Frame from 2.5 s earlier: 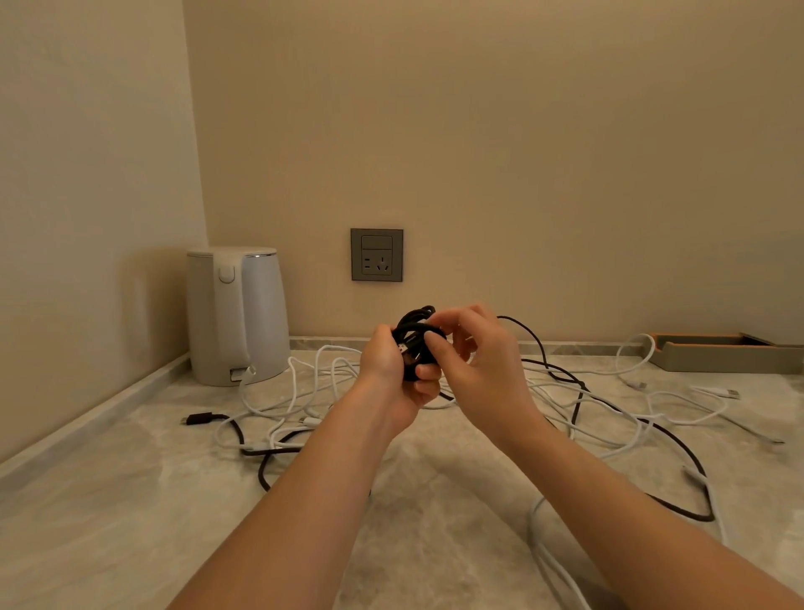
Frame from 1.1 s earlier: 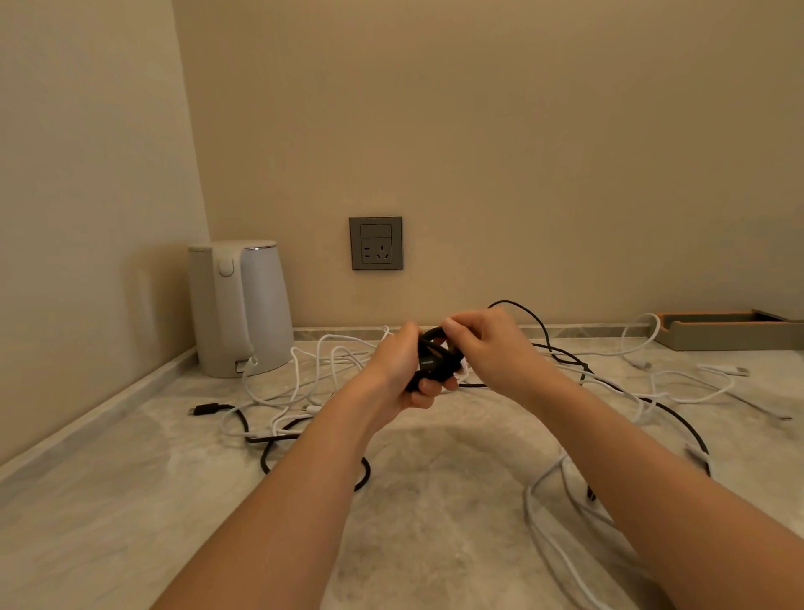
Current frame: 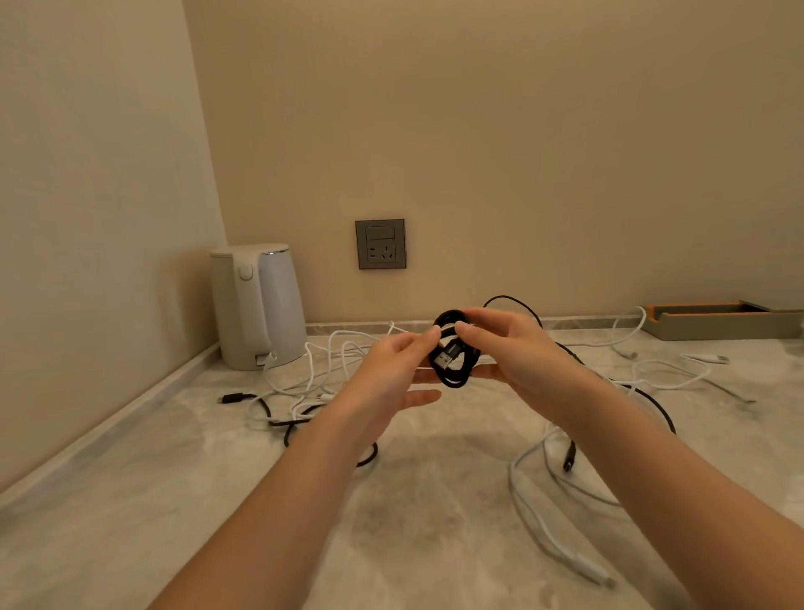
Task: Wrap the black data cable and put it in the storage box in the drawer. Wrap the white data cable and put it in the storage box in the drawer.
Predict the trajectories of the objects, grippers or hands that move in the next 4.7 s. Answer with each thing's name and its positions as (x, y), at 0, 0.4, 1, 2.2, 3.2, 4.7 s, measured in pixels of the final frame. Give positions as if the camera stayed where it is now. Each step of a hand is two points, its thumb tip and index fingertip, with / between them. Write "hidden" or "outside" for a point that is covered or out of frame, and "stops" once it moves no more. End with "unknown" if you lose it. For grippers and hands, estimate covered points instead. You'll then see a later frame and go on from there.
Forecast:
coiled black USB cable: (454, 348) (547, 494) hidden outside hidden hidden
left hand: (440, 325)/(452, 341) (495, 411)/(500, 427) outside outside outside (367, 381)/(352, 391)
right hand: (452, 327)/(438, 320) (517, 414)/(497, 394) outside outside outside (415, 382)/(410, 365)

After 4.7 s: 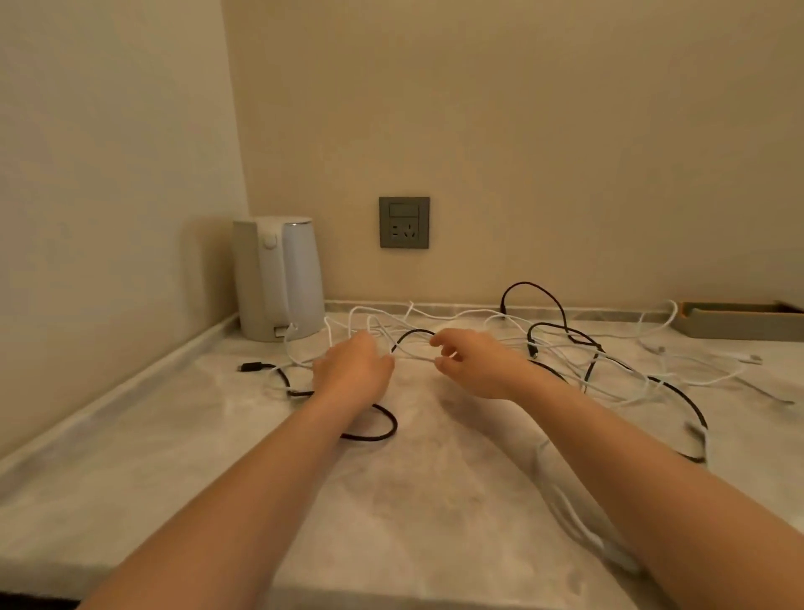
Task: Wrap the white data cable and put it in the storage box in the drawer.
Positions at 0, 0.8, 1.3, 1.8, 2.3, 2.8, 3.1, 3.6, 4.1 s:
white data cable: hidden (437, 294) (455, 267) (393, 337) (381, 318) (431, 303) (405, 303) (373, 307) (414, 332)
left hand: (386, 351)/(370, 361) (427, 305)/(418, 328) (425, 275)/(415, 309) (342, 264)/(350, 277) (377, 276)/(392, 298) (433, 274)/(433, 314) (410, 267)/(413, 286) (357, 270)/(371, 279) (423, 296)/(431, 319)
right hand: (434, 355)/(428, 339) (441, 277)/(460, 302) (468, 269)/(456, 298) (402, 355)/(413, 370) (383, 302)/(395, 319) (435, 275)/(431, 299) (414, 318)/(409, 345) (410, 364)/(402, 371) (419, 281)/(429, 290)

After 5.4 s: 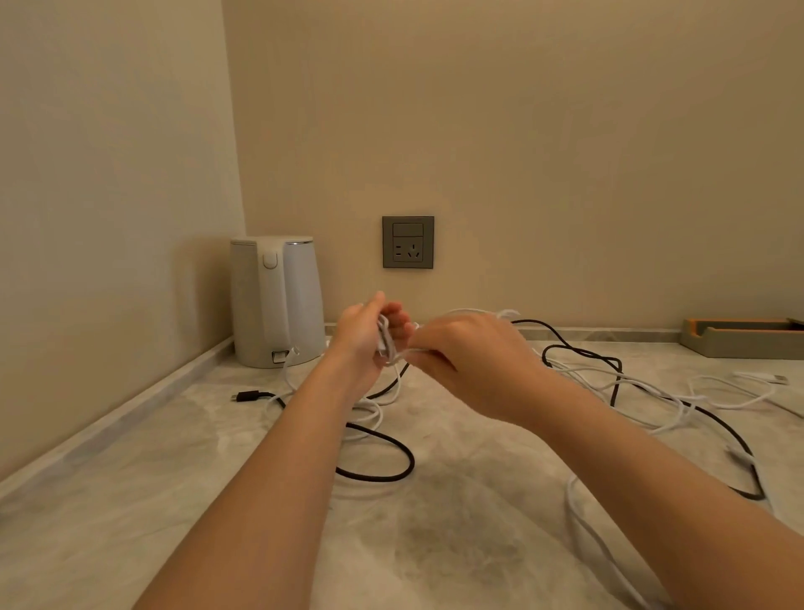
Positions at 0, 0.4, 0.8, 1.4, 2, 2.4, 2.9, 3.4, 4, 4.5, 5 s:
white data cable: (387, 341) (435, 362) (432, 371) (423, 358) (386, 323) (388, 322) (412, 338) (427, 359) (457, 352) (450, 376) (461, 330)
left hand: (383, 293)/(401, 310) (430, 285)/(478, 345) (452, 304)/(465, 366) (449, 304)/(449, 335) (366, 271)/(393, 275) (355, 278)/(400, 280) (404, 297)/(428, 318) (439, 299)/(460, 361) (450, 300)/(433, 337) (436, 293)/(441, 337) (436, 298)/(458, 339)
right hand: (401, 347)/(422, 367) (435, 319)/(452, 322) (437, 326)/(447, 339) (463, 303)/(454, 355) (411, 355)/(427, 383) (432, 338)/(449, 359) (436, 320)/(443, 318) (448, 316)/(439, 304) (447, 304)/(446, 348) (435, 314)/(451, 353) (469, 296)/(487, 346)

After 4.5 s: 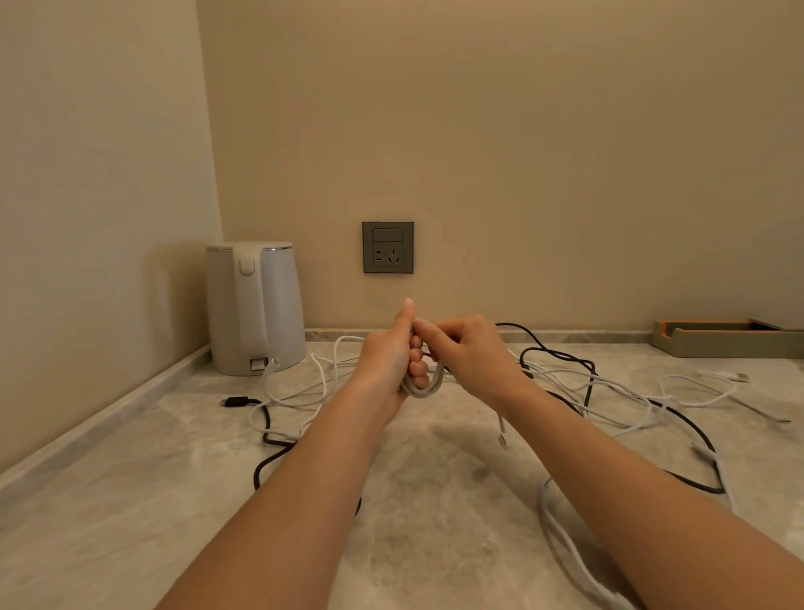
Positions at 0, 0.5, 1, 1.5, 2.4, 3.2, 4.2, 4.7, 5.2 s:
white data cable: (427, 381) (437, 335) (418, 323) (380, 335) (427, 351) (377, 335) (408, 321) (404, 326) (403, 363)
left hand: (412, 299)/(418, 342) (413, 303)/(435, 344) (391, 296)/(402, 327) (340, 305)/(348, 343) (447, 317)/(426, 362) (346, 306)/(351, 348) (412, 318)/(403, 348) (383, 306)/(434, 336) (405, 338)/(420, 358)
right hand: (411, 319)/(428, 358) (446, 301)/(463, 350) (444, 312)/(450, 347) (387, 357)/(406, 377) (426, 335)/(425, 333) (393, 379)/(398, 374) (424, 309)/(408, 324) (408, 322)/(402, 331) (404, 335)/(404, 330)

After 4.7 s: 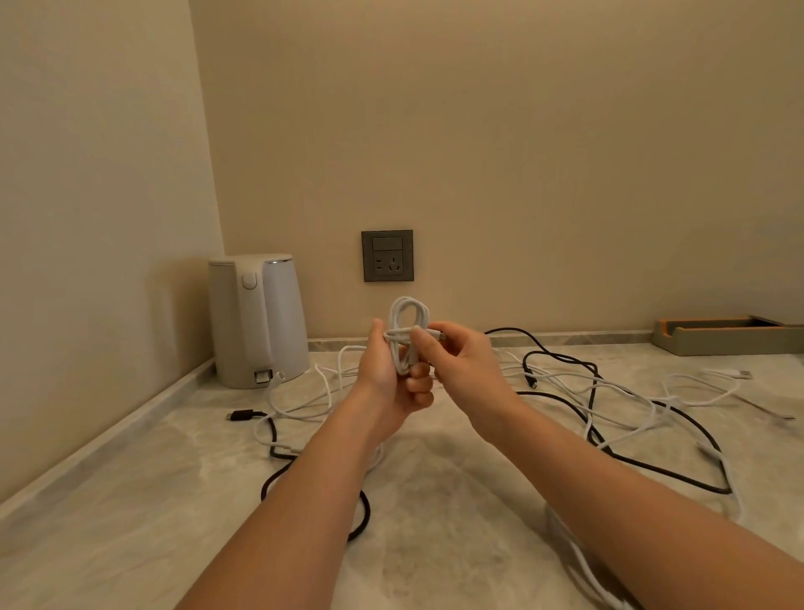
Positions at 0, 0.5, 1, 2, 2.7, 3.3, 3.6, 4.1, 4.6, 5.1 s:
white data cable: (407, 335) (407, 371) (410, 357) (400, 382) (432, 372) (417, 368) (424, 371) (422, 350) (421, 339) (425, 334)
left hand: (386, 315)/(438, 344) (408, 347)/(424, 366) (406, 333)/(427, 349) (422, 350)/(416, 371) (430, 345)/(456, 361) (406, 338)/(438, 366) (410, 331)/(440, 371) (401, 318)/(437, 348) (399, 314)/(433, 331) (396, 302)/(441, 330)
right hand: (411, 331)/(406, 340) (408, 344)/(407, 339) (423, 345)/(421, 343) (417, 362)/(413, 361) (426, 347)/(439, 356) (419, 354)/(418, 352) (426, 347)/(428, 358) (426, 330)/(435, 318) (428, 311)/(432, 307) (434, 303)/(424, 335)

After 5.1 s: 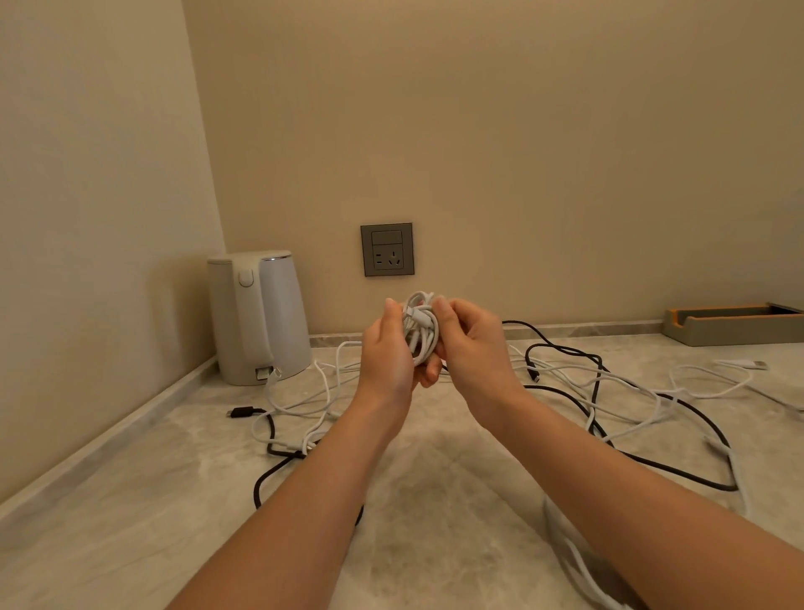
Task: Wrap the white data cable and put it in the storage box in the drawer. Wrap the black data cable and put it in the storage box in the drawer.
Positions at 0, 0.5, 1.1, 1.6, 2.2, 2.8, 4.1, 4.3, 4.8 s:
white data cable: (420, 328) (410, 335) (451, 365) (766, 559) hidden hidden hidden hidden hidden
left hand: (390, 296)/(435, 324) (378, 304)/(433, 337) (437, 327)/(453, 349) (647, 437)/(664, 464) outside outside outside outside outside
right hand: (429, 296)/(419, 329) (416, 322)/(405, 346) (450, 336)/(432, 359) (689, 468)/(623, 478) outside outside outside outside outside

